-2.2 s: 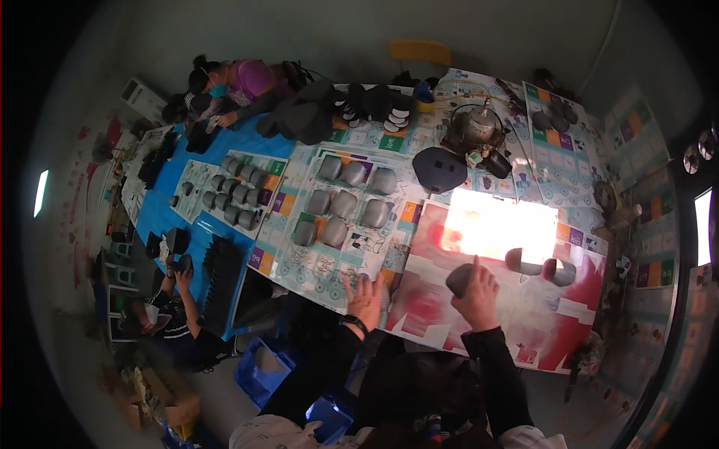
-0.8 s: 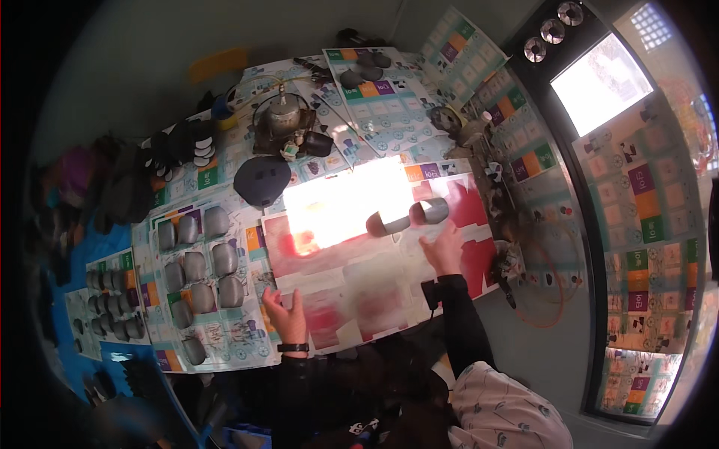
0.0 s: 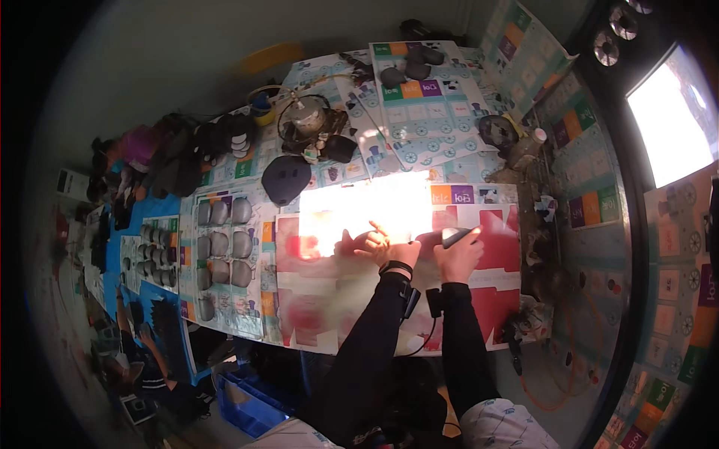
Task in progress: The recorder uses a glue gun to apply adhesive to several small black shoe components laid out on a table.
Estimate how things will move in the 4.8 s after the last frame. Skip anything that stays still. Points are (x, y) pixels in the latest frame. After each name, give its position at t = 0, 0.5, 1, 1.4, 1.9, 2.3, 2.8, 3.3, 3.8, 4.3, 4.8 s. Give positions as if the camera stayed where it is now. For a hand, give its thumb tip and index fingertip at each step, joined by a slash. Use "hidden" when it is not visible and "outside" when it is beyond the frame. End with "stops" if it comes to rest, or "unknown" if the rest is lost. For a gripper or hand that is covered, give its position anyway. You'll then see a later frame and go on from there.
gray curved shoe toe cap: (323, 273) (265, 291) (225, 302) stops
gray curved shoe toe cap: (456, 238) (346, 283) (244, 302) stops
small thin applicator stick: hidden hidden hidden hidden (412, 376) (463, 364) hidden hidden hidden hidden (547, 220)
left hand: (413, 243)/(373, 223) (269, 322)/(254, 293) (223, 316)/(215, 290) (217, 307)/(204, 290) (253, 339)/(252, 331) (266, 346)/(267, 340) (304, 391)/(301, 384) (305, 377)/(306, 387) (309, 404)/(311, 408) (307, 426)/(303, 423) (314, 419)/(313, 420)
right hand: (445, 246)/(485, 228) (340, 301)/(352, 261) (239, 306)/(230, 287) (241, 323)/(233, 298) (408, 387)/(419, 382) (464, 366)/(472, 365) (468, 315)/(472, 312) (501, 307)/(504, 308) (550, 219)/(554, 216) (547, 212)/(550, 206) (545, 224)/(547, 218)

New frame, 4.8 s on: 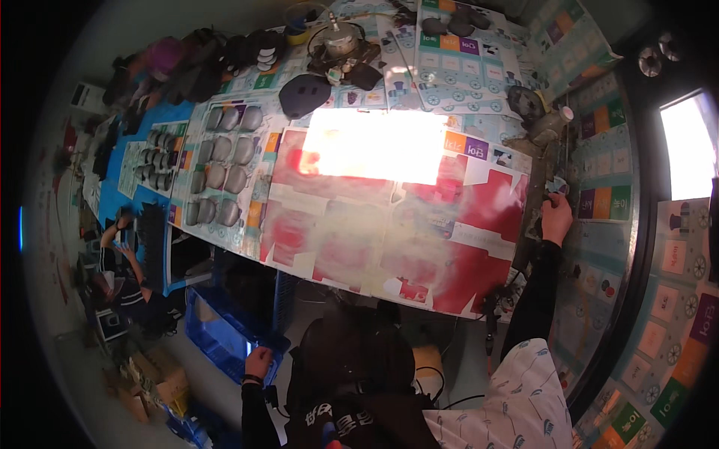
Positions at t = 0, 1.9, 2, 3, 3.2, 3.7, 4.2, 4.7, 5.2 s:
small thin applicator stick: (548, 198) (370, 212) (370, 213) (371, 220) (368, 221) (377, 222) (372, 222) (385, 216) (403, 212)
left hand: (270, 350)/(269, 352) (268, 319)/(271, 321) (268, 320)/(271, 322) (270, 313)/(273, 316) (270, 313)/(273, 315) (247, 317)/(243, 314) (246, 329)/(248, 325) (241, 316)/(246, 314) (253, 308)/(256, 307)
right hand: (546, 200)/(549, 196) (374, 215)/(372, 215) (376, 217)/(373, 216) (371, 220)/(378, 218) (371, 218)/(374, 217) (386, 220)/(391, 217) (372, 218)/(381, 218) (381, 219)/(396, 223) (392, 217)/(402, 215)

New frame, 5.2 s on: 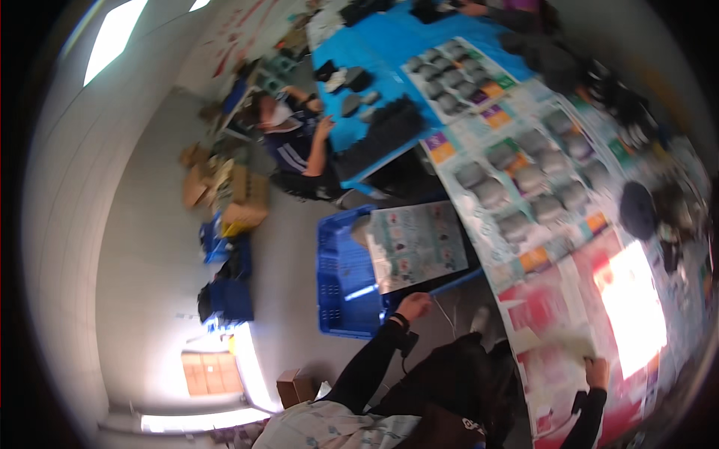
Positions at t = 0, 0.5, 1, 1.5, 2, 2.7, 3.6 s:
small thin applicator stick: (588, 359) (582, 352) (587, 356) (594, 362) (576, 348) stops
left hand: (419, 297)/(421, 297) (413, 295)/(416, 296) (418, 290)/(421, 289) (427, 282)/(429, 282) (413, 291)/(414, 290) (433, 287)/(436, 286) (429, 283)/(430, 284)
right hand: (581, 355)/(583, 359) (583, 351)/(585, 361) (570, 344)/(575, 355) (596, 364)/(591, 373) (576, 344)/(580, 353) (576, 340)/(579, 351) (574, 343)/(571, 352)

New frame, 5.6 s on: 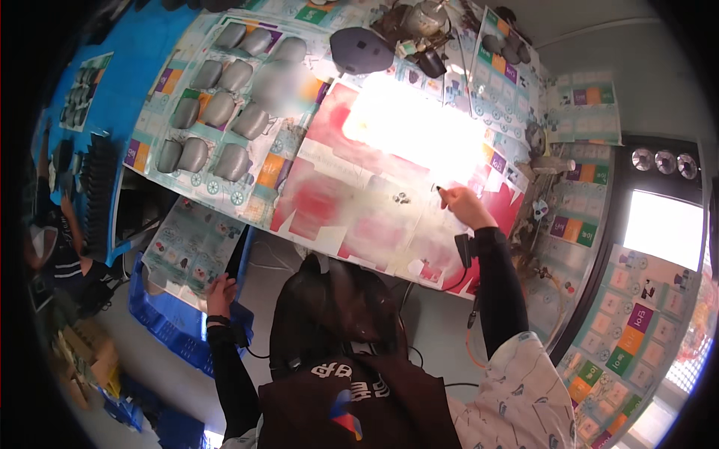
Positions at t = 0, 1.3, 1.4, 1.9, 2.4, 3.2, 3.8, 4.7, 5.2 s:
small thin applicator stick: (440, 191) (411, 200) (407, 195) (408, 203) (410, 209) (409, 204) (411, 200) (409, 197) (408, 193)
left hand: (221, 276)/(226, 274) (243, 270)/(248, 270) (243, 270)/(247, 269) (243, 269)/(247, 268) (245, 264)/(249, 263) (245, 264)/(249, 264) (247, 264)/(251, 263) (240, 264)/(244, 263) (236, 269)/(239, 268)
right hand: (437, 191)/(441, 207) (408, 197)/(419, 204) (401, 198)/(412, 205) (404, 199)/(411, 209) (403, 200)/(412, 213) (404, 199)/(413, 213) (406, 199)/(416, 210) (404, 197)/(415, 199) (407, 191)/(417, 199)

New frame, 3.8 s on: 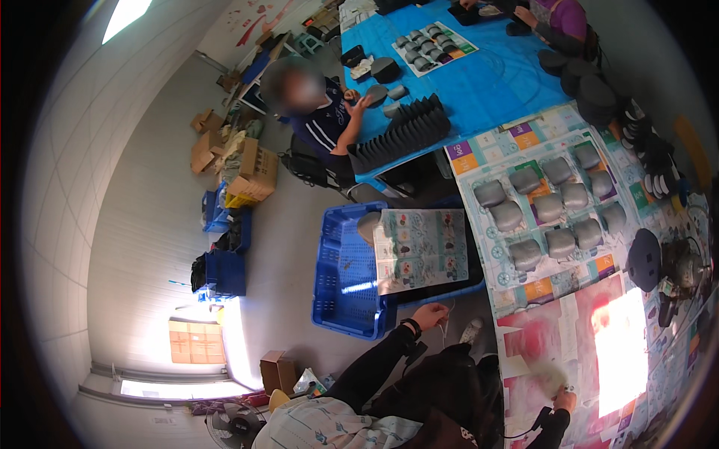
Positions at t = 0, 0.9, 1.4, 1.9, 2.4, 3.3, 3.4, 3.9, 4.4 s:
small thin applicator stick: (563, 390) (564, 386) (568, 384) (546, 433) outside outside outside outside outside
left hand: (447, 310)/(448, 311) (446, 306)/(446, 307) (438, 303)/(439, 304) (473, 314)/(473, 315) (544, 378)/(541, 364) (561, 373)/(565, 360) (563, 374)/(567, 359) (556, 381)/(561, 366) (555, 387)/(558, 368)
right hand: (562, 386)/(557, 399) (563, 383)/(565, 391) (569, 383)/(567, 393) (556, 438)/(546, 445) outside outside outside outside outside

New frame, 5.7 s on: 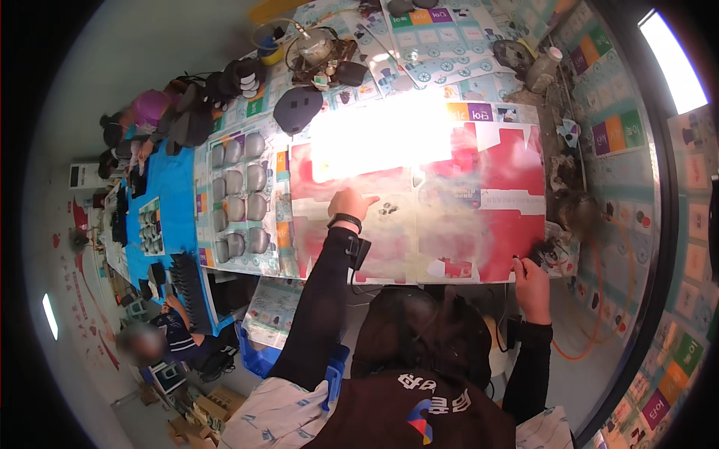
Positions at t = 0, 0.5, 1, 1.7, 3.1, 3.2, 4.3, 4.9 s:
small thin applicator stick: (519, 260) (500, 255) (513, 260) (498, 245) hidden hidden hidden hidden
left hand: (378, 203)/(358, 205) (384, 204)/(367, 200) (371, 187)/(352, 190) (345, 204)/(353, 214) (273, 355)/(279, 346) (276, 356)/(282, 350) (296, 358)/(302, 359) (340, 392)/(347, 394)
right hand: (516, 260)/(517, 267) (501, 255)/(503, 262) (511, 258)/(512, 267) (494, 245)/(498, 255) (451, 251)/(442, 253) (448, 251)/(440, 252) (575, 166)/(577, 170) (428, 224)/(432, 220)

